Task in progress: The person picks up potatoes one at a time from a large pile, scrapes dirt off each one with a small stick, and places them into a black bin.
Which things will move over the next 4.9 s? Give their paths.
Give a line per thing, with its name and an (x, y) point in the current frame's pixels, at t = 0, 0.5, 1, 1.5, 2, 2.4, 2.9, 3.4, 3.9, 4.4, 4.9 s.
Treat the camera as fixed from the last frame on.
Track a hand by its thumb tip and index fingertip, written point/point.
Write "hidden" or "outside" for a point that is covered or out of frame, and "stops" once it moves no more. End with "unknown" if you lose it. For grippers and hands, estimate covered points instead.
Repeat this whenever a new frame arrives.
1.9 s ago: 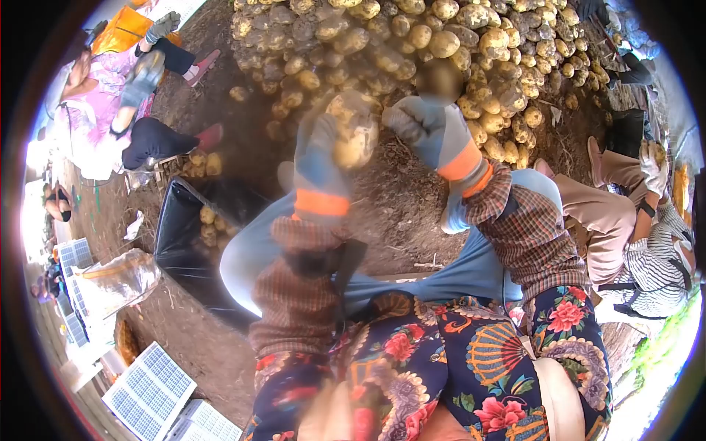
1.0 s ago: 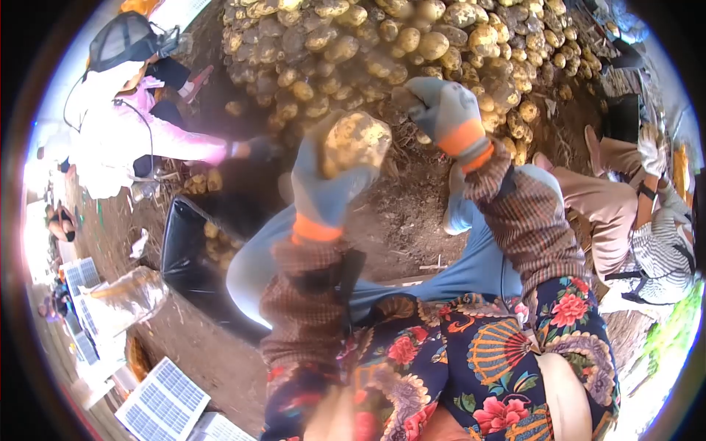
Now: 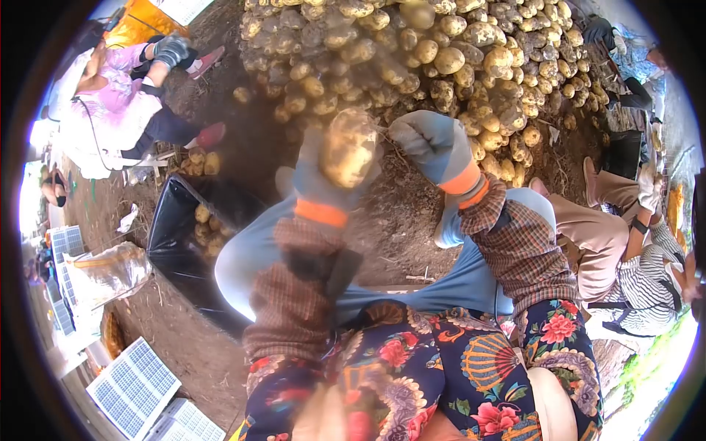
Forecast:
oval yellow potato with dirt patches: (349, 148) (340, 150) (355, 160) (341, 151) (344, 159) (341, 159) (355, 168) (367, 162) (372, 169) (365, 158) (363, 162)
small scraping stick: (383, 130) (375, 143) (371, 160) (369, 171) (367, 182) (378, 155) (391, 124) (392, 122) (393, 120) (406, 115) hidden
left hand: (307, 128)/(348, 120) (302, 133)/(341, 121) (329, 128)/(357, 131) (302, 128)/(346, 119) (308, 134)/(346, 129) (309, 131)/(351, 124) (336, 157)/(351, 125) (375, 170)/(349, 120) (385, 180)/(353, 111) (384, 171)/(340, 104) (344, 142)/(334, 126)
right hand: (395, 130)/(391, 135) (393, 155)/(386, 149) (379, 164)/(379, 160) (389, 196)/(380, 189) (369, 181)/(373, 177) (377, 186)/(374, 178) (391, 127)/(399, 127) (415, 119)/(411, 120) (405, 119)/(408, 121) (388, 151)/(375, 140) (373, 173)/(373, 139)

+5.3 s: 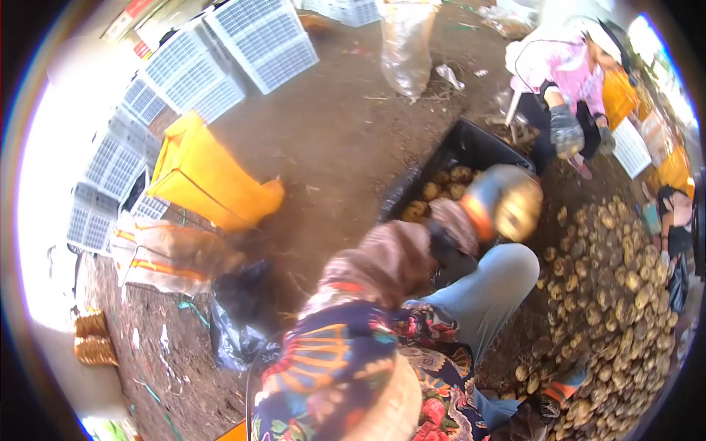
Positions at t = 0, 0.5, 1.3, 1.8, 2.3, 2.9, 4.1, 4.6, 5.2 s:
small scraping stick: hidden hidden hidden hidden (565, 409) (593, 377) hidden hidden hidden
round yellow potato: hidden hidden (546, 281) (546, 281) (535, 282) (607, 352) (430, 228) hidden hidden
left hand: (519, 178)/(531, 186) (224, 139)/(221, 139) (626, 231)/(633, 217) (546, 301)/(544, 290) (532, 290)/(532, 285) (599, 361)/(610, 354) (439, 219)/(443, 216) (443, 45)/(451, 51) (618, 207)/(618, 211)
right hand: (587, 355)/(585, 348) (575, 356)/(572, 352) (604, 398)/(594, 394) (577, 414)/(570, 413) (577, 412)/(569, 405) (590, 387)/(589, 384) (567, 376)/(558, 371) (557, 373)/(546, 372) (599, 386)/(596, 382)

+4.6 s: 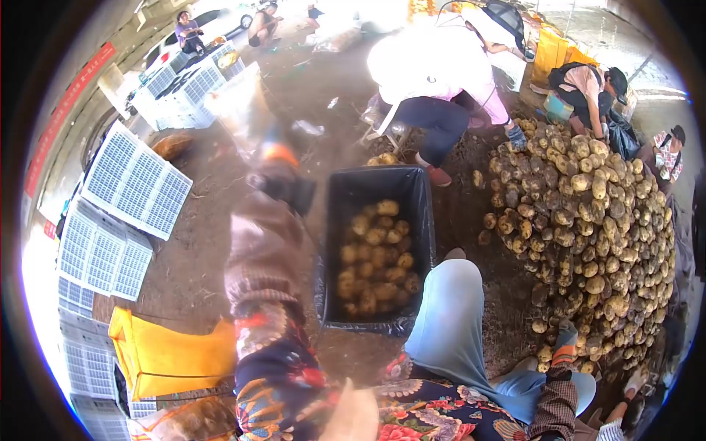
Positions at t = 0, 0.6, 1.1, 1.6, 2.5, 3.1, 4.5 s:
small scraping stick: hidden hidden (610, 322) (611, 321) (577, 301) hidden hidden
large oblong muddy potato: hidden hidden (568, 264) (566, 270) (566, 289) (560, 284) (568, 284)
left hand: (270, 124)/(281, 123) (524, 163)/(525, 165) (565, 270)/(561, 274) (564, 264)/(564, 273) (569, 277)/(570, 277) (563, 266)/(560, 268) (567, 304)/(570, 270)
right hand: (565, 316)/(555, 321) (610, 302)/(606, 299) (606, 326)/(597, 323) (609, 324)/(597, 324) (580, 306)/(576, 307) (571, 308)/(568, 312) (581, 302)/(577, 304)

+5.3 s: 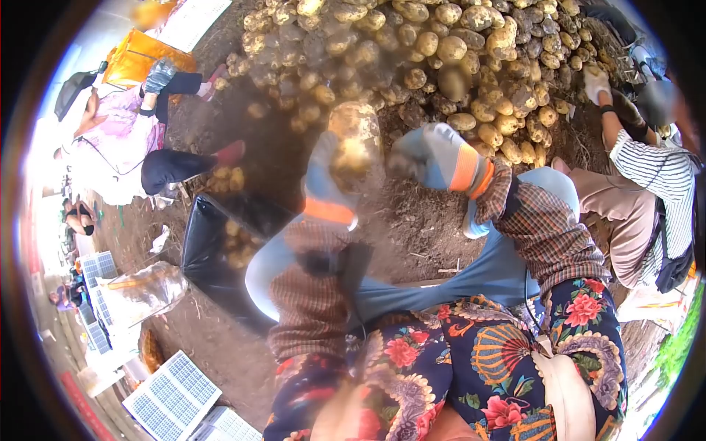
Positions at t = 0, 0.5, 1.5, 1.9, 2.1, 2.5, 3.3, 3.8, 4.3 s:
small scraping stick: hidden (384, 130) (383, 167) (387, 144) (390, 127) (396, 96) (384, 130) (390, 136) (407, 94)
large oblong muddy potato: (354, 141) (347, 132) (341, 132) (352, 133) (336, 133) (330, 104) (337, 158) (336, 137) (361, 128)
left hand: (316, 134)/(343, 131) (309, 129)/(346, 117) (305, 128)/(329, 115) (320, 132)/(359, 118) (304, 129)/(339, 114) (301, 116)/(328, 93) (323, 144)/(343, 130) (370, 162)/(342, 114) (382, 163)/(335, 108)
right hand: (394, 175)/(399, 170) (395, 137)/(394, 137) (398, 156)/(395, 149) (405, 94)/(414, 103) (401, 162)/(396, 151) (394, 108)/(376, 110) (388, 142)/(395, 144) (402, 124)/(402, 124) (416, 96)/(430, 103)

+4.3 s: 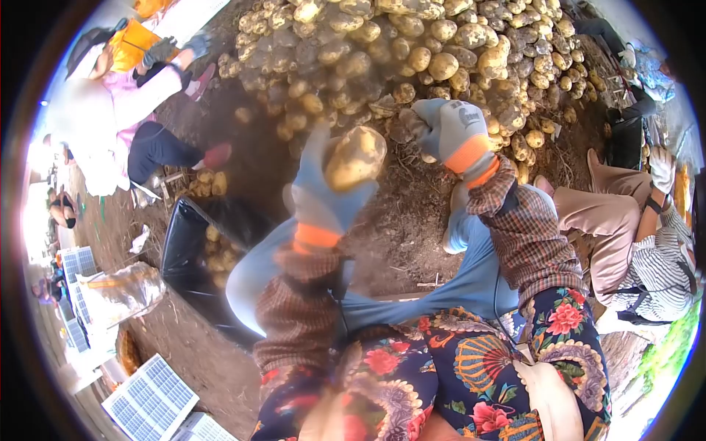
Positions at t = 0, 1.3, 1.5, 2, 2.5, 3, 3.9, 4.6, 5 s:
small scraping stick: (397, 114) (395, 141) (395, 147) (393, 127) (392, 97) hidden hidden (415, 144) (404, 160)
large oblong muddy potato: (355, 159) (359, 174) (357, 168) (372, 171) (370, 170) (353, 205) (358, 211) stops
oval brownish potato: hidden hidden hidden hidden hidden hidden (354, 105) (379, 145) (361, 164)
left hand: (369, 183)/(325, 125) (358, 195)/(330, 123) (357, 192)/(334, 118) (374, 191)/(355, 122) (364, 183)/(361, 126) (355, 192)/(357, 196) (342, 98)/(354, 95) (344, 120)/(380, 122) (332, 140)/(365, 138)
right hand: (407, 116)/(420, 124) (413, 123)/(415, 124) (407, 142)/(412, 145) (387, 151)/(395, 143) (399, 111)/(403, 117) (504, 92)/(483, 104) (471, 108)/(453, 130) (423, 148)/(432, 154) (423, 167)/(421, 171)

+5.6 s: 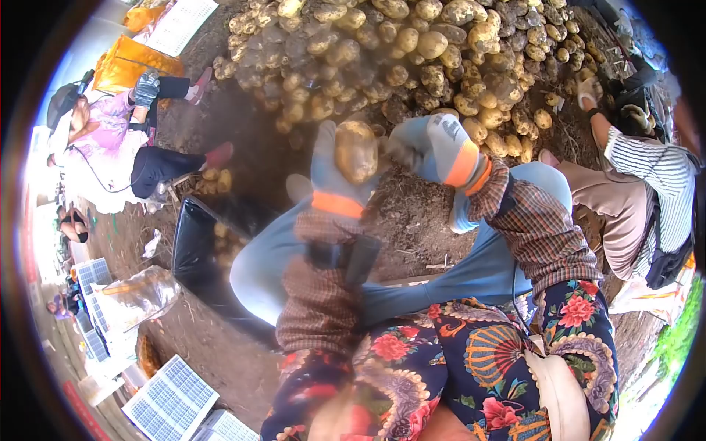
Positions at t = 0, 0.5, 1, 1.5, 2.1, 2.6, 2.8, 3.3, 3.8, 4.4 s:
small scraping stick: (383, 143) (390, 92) hidden hidden (431, 86) (439, 85) (435, 98) (425, 121) hidden hidden
oval brownish potato: (356, 151) (360, 154) (212, 242) (209, 249) hidden hidden hidden hidden hidden hidden
smooth pale yellow potato: hidden hidden hidden hidden hidden (332, 110) (351, 106) (390, 123) (394, 153) (356, 172)
left hand: (321, 126)/(354, 128) (327, 124)/(365, 121) (175, 248)/(202, 194) (227, 281)/(235, 271) (329, 106)/(308, 95) (327, 104)/(331, 105) (326, 107)/(354, 93) (408, 160)/(357, 82) (404, 176)/(365, 115) (384, 202)/(338, 140)
right hand: (391, 151)/(390, 153) (408, 107)/(411, 109) (412, 97)/(409, 94) (433, 105)/(425, 101) (427, 99)/(420, 113) (438, 89)/(427, 113) (437, 83)/(417, 105) (433, 119)/(436, 120) (436, 123)/(403, 136) (410, 127)/(413, 124)

